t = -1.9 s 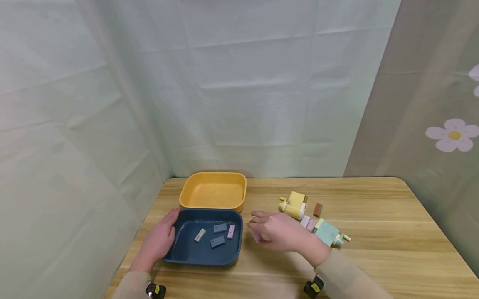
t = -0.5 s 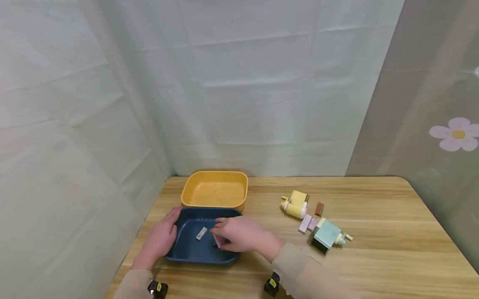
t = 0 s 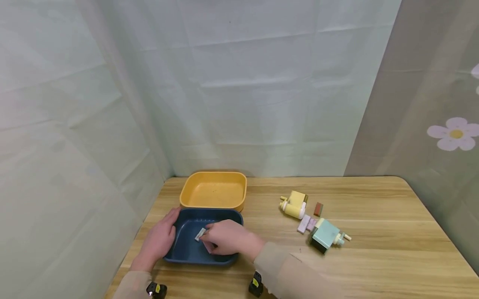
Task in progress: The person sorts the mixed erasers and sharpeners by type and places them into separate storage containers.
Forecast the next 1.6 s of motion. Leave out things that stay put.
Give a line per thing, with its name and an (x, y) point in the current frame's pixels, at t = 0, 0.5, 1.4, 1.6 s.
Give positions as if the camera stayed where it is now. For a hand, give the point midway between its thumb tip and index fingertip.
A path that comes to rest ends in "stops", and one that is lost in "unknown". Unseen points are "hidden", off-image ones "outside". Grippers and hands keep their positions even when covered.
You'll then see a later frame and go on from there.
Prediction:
right hand: (202, 250) (194, 246) (204, 233) (212, 227)

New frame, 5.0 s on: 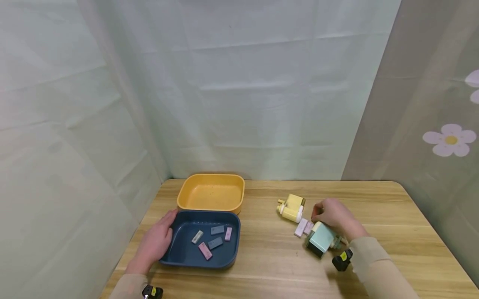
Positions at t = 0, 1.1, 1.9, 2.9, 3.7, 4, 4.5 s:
reddish-brown eraser: (315, 213) (315, 213) (318, 210) (298, 201) (273, 204) (267, 206) (253, 210)
right hand: (307, 221) (306, 221) (311, 215) (288, 205) (264, 211) (259, 213) (243, 214)

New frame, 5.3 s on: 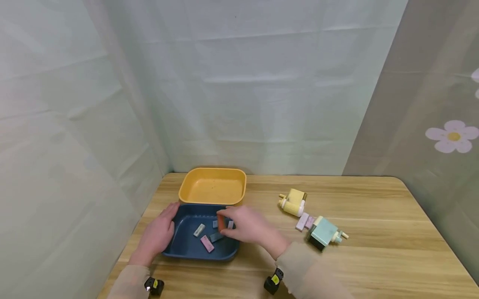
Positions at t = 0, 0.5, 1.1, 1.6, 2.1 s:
reddish-brown eraser: (221, 223) (205, 237) (197, 245) stops
right hand: (210, 224) (195, 240) (187, 248) (189, 247) (194, 235)

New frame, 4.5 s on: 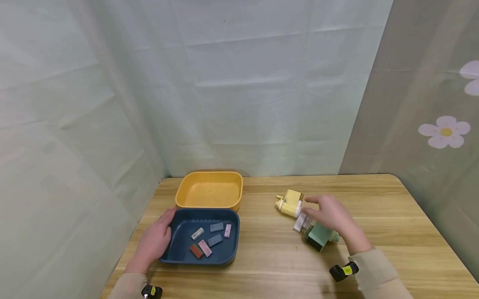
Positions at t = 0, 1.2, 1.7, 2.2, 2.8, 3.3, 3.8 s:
right hand: (296, 206) (292, 228) (291, 229) (291, 228) (292, 227) stops

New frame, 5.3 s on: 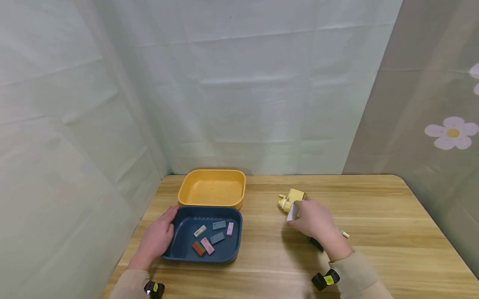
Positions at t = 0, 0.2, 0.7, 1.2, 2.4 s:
long pale lavender eraser: (291, 213) (281, 215) (245, 224) (230, 233) hidden
right hand: (283, 218) (272, 221) (237, 225) (223, 240) unknown

